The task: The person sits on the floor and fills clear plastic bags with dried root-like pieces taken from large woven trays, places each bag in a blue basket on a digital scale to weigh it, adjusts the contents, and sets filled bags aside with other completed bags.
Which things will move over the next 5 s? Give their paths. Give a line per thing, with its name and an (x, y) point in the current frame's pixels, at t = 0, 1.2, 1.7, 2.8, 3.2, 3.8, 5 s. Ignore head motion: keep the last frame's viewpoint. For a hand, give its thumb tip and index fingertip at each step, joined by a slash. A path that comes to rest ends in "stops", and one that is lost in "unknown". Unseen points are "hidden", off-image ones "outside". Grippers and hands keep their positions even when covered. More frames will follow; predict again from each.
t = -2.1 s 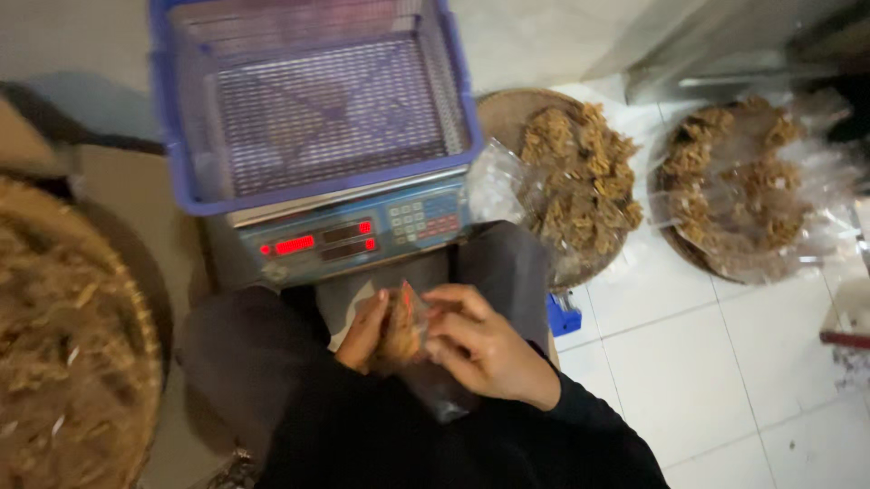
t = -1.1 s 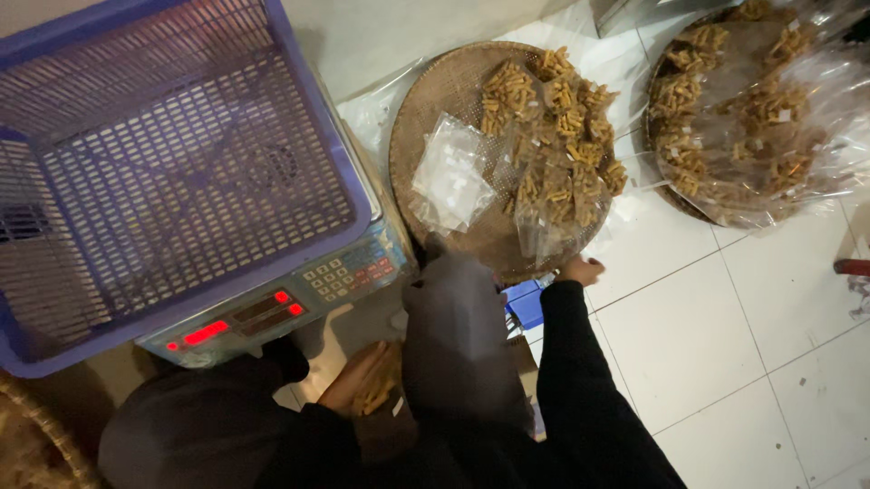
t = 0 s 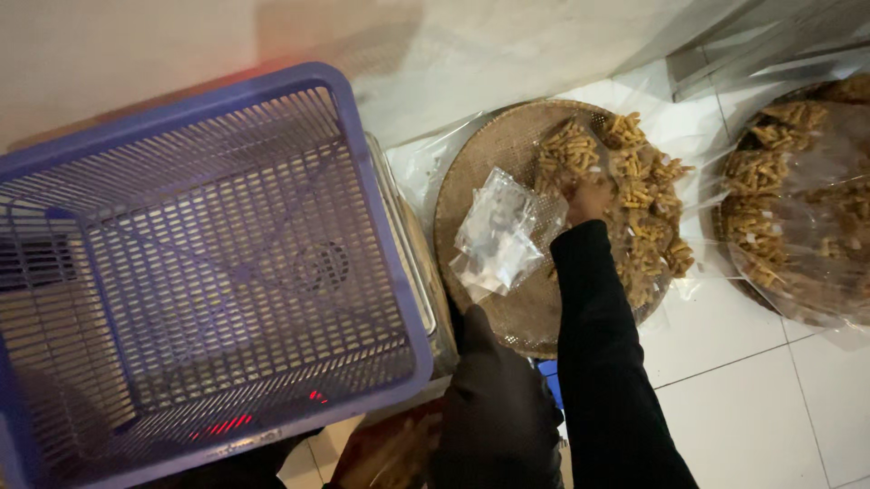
clear labelled plastic bag of dried roots: (402, 459) (442, 467) (434, 478) (442, 462) (430, 454) (422, 458) outside
fuller clear plastic bag of dried roots: (565, 159) (590, 245) (146, 400) (155, 466) (155, 466) (155, 466) outside
left hand: (411, 419)/(429, 426) (432, 417)/(451, 417) (406, 432)/(429, 436) (404, 419)/(431, 419) (386, 417)/(416, 400) (379, 412)/(406, 407) outside
right hand: (580, 155)/(594, 144) (729, 230)/(723, 242) (193, 378)/(154, 392) (428, 472)/(409, 459) outside (204, 482)/(186, 466) outside

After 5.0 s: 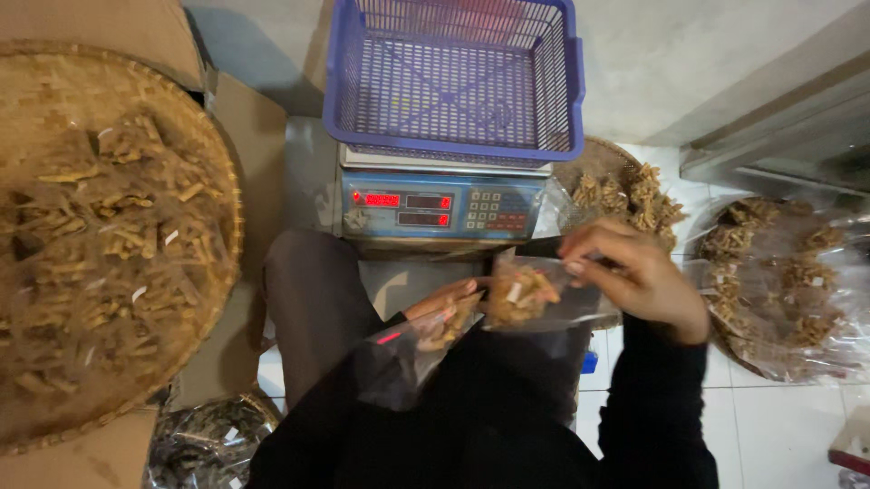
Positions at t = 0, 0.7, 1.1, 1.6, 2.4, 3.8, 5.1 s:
clear labelled plastic bag of dried roots: (424, 342) (408, 330) (411, 335) (410, 332) (452, 295) (452, 281) (445, 310)
fuller clear plastic bag of dried roots: (530, 293) (494, 272) (498, 277) (503, 277) (549, 257) (535, 269) (545, 214)
left hand: (478, 265)/(513, 279) (487, 255)/(519, 275) (476, 262)/(508, 283) (466, 266)/(498, 289) (422, 252)/(442, 266) (413, 249)/(435, 256) (448, 261)/(469, 284)
right hand: (573, 270)/(571, 263) (510, 325)/(514, 231) (486, 324)/(495, 236) (484, 309)/(501, 249) (520, 287)/(552, 226) (593, 282)/(575, 233) (541, 240)/(583, 152)

